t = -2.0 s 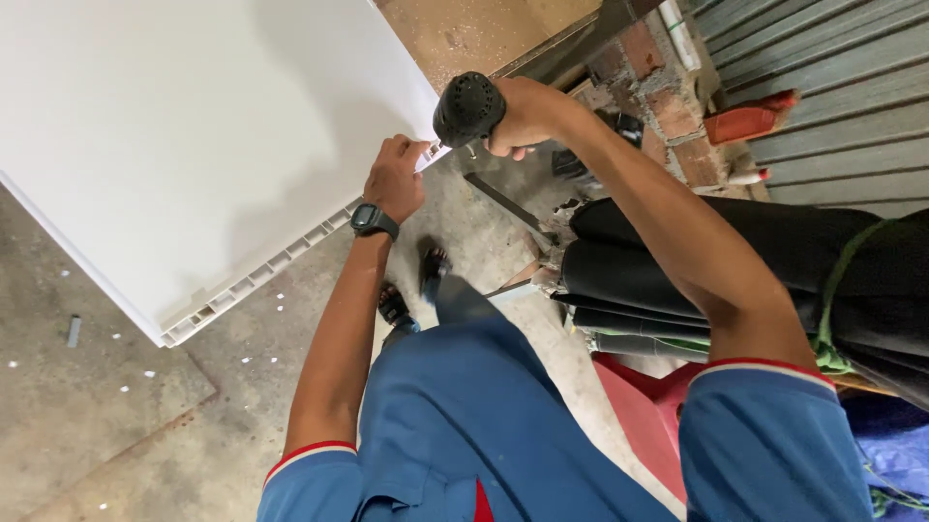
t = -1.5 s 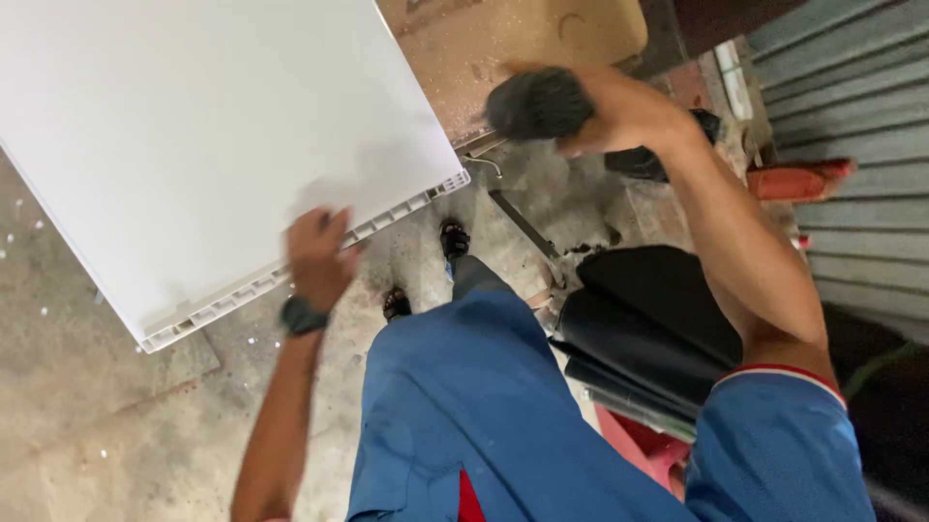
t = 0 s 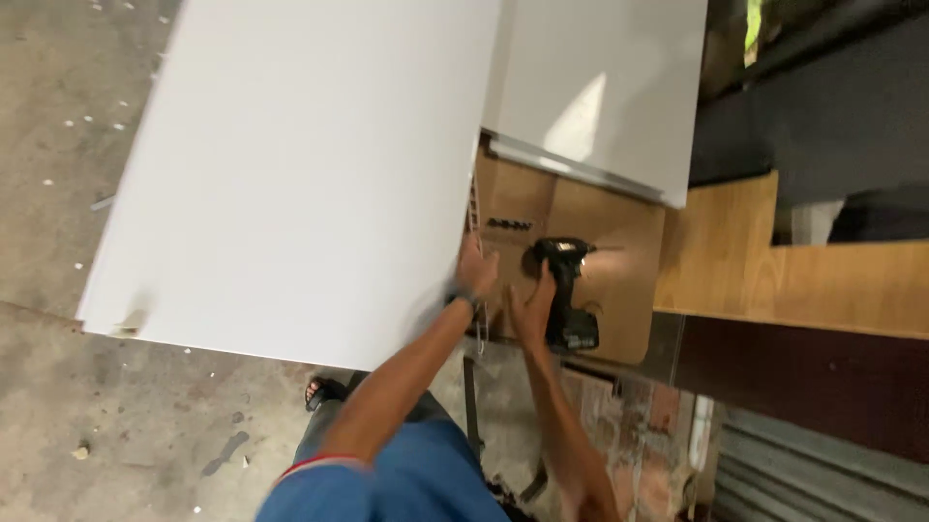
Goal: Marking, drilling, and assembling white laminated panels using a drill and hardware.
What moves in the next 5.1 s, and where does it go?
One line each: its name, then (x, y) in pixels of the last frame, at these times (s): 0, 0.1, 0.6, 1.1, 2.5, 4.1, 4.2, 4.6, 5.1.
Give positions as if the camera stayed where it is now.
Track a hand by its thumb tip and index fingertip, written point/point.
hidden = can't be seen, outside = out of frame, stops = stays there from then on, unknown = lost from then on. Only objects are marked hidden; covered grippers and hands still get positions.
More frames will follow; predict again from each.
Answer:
large white laminated panel with corner fittings: (305, 167) (308, 164) (337, 141) (325, 126) (384, 12) outside stops
left hand: (490, 259)/(473, 226) (462, 262)/(455, 232) (141, 318)/(122, 296) (89, 326)/(110, 307) outside unknown
right hand: (509, 284)/(544, 259) (487, 293)/(509, 268) (410, 281)/(454, 253) (265, 252)/(307, 225) outside outside outside outside outside

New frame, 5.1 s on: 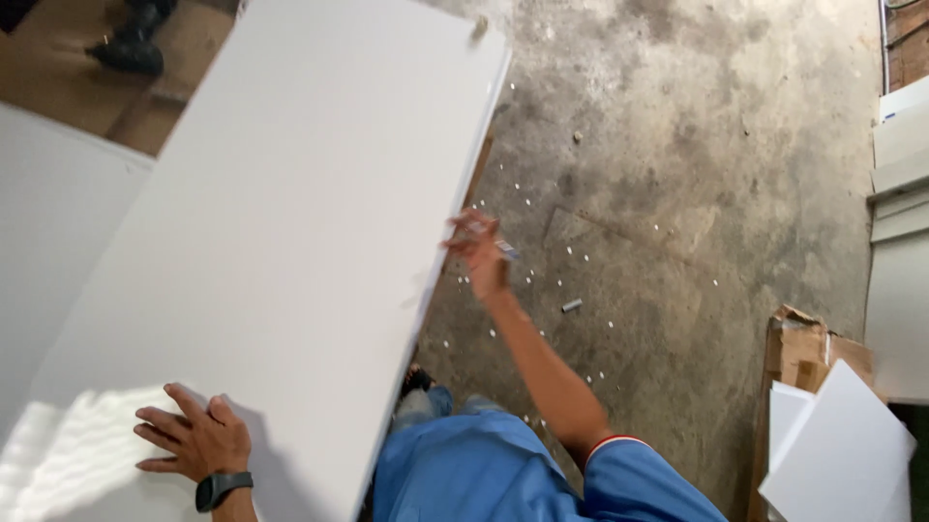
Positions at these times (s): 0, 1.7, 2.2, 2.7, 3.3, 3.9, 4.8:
blue ballpoint pen: (491, 244) (511, 36) (509, 31) outside outside outside outside
right hand: (495, 222)/(465, 213) (488, 28)/(488, 34) (479, 19)/(478, 22) outside outside stops

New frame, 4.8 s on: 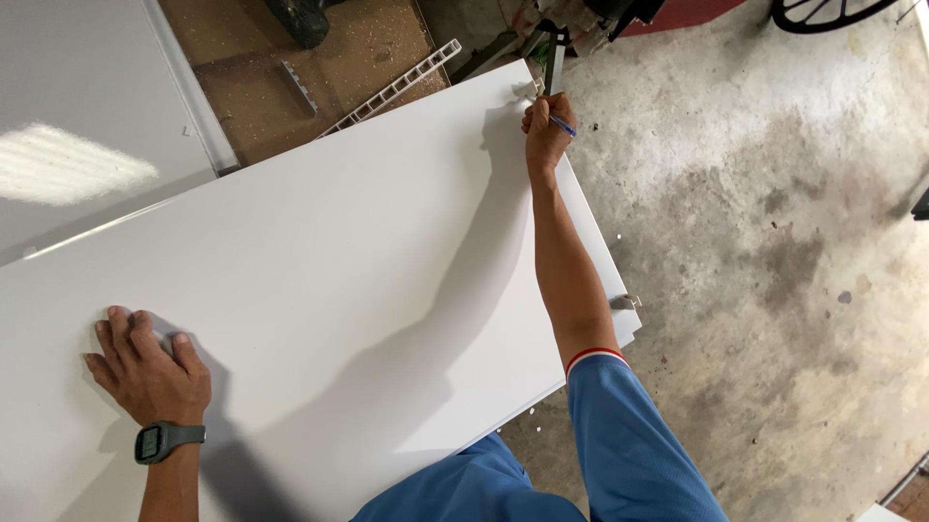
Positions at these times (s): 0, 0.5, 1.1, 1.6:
large white laminated panel with corner fittings: (276, 341) (276, 341) (212, 370) (201, 377)
blue ballpoint pen: (556, 120) (558, 120) (568, 162) (293, 255)
left hand: (180, 335)/(148, 319) (180, 333)/(148, 316) outside outside
right hand: (543, 97)/(538, 107) (543, 96)/(537, 106) (564, 150)/(577, 142) (275, 252)/(266, 219)

